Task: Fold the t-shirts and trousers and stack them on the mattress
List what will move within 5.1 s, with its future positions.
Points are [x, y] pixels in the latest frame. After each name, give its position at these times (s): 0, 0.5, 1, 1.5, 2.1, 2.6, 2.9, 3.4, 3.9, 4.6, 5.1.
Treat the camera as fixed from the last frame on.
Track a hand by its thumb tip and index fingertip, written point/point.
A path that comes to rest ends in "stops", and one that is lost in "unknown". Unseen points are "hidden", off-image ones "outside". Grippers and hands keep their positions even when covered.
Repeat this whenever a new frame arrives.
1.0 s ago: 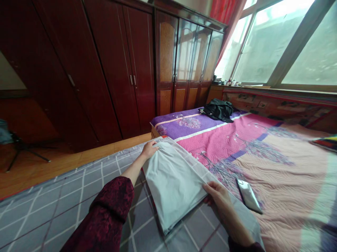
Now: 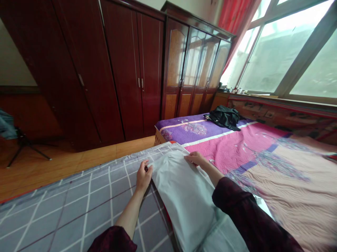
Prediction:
light grey t-shirt: [184, 193] [180, 191] [179, 192] [185, 186] [187, 192] [185, 189] [183, 189] [183, 189] [183, 193] stops
left hand: [151, 165]/[149, 161] [151, 164]/[149, 159] [151, 165]/[151, 161] [164, 171]/[167, 171] [164, 173]/[167, 172] [164, 174]/[167, 173] [164, 174]/[167, 173] [165, 174]/[167, 173] [176, 182]/[177, 171] [188, 205]/[179, 174] [188, 209]/[176, 173]
right hand: [185, 157]/[186, 158] [184, 155]/[186, 154] [185, 154]/[186, 155] outside/[171, 215] [187, 251]/[178, 217] [189, 224]/[185, 222] [204, 225]/[186, 212] [202, 228]/[183, 212] [177, 205]/[179, 184] [185, 180]/[188, 168] [172, 164]/[173, 156]

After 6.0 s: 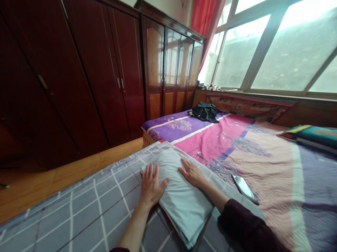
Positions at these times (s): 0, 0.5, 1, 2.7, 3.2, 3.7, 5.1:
light grey t-shirt: [178, 190] [178, 190] [178, 190] [184, 192] [184, 189] [160, 224] hidden
red garment: [166, 217] [166, 217] hidden [169, 217] [165, 205] hidden hidden
left hand: [167, 179]/[158, 165] [161, 176]/[153, 166] [204, 238]/[194, 204] [174, 185]/[169, 183] [172, 179]/[171, 177] unknown
right hand: [179, 169]/[182, 160] [201, 177]/[198, 177] [200, 178]/[198, 177] unknown

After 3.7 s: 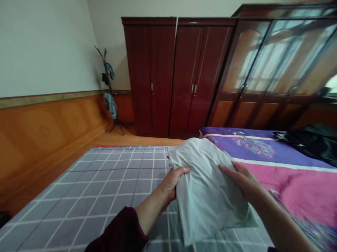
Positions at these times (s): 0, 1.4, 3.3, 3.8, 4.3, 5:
light grey t-shirt: [208, 188] [95, 191] [108, 180] stops
navy blue garment: hidden [99, 162] [99, 162] [99, 162] [99, 162] [114, 160]
orange and blue striped t-shirt: hidden [76, 181] hidden [51, 202] [72, 218] [74, 216]
right hand: [217, 166]/[216, 165] [107, 174]/[106, 174] [109, 173]/[109, 174] stops

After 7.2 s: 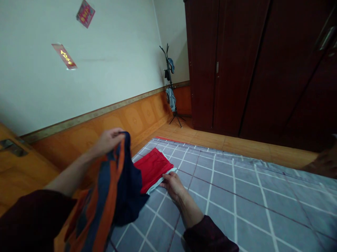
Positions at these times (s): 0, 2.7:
red garment: [153, 168] [153, 200]
navy blue garment: [128, 183] [142, 194]
orange and blue striped t-shirt: [97, 206] [131, 196]
left hand: [123, 134]/[125, 136] [162, 163]/[164, 165]

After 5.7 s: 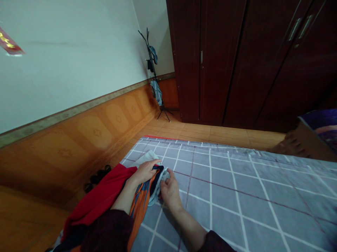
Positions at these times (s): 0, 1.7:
left hand: [157, 169]/[162, 162] [152, 175]/[155, 176]
right hand: [159, 181]/[163, 169] [164, 178]/[162, 176]

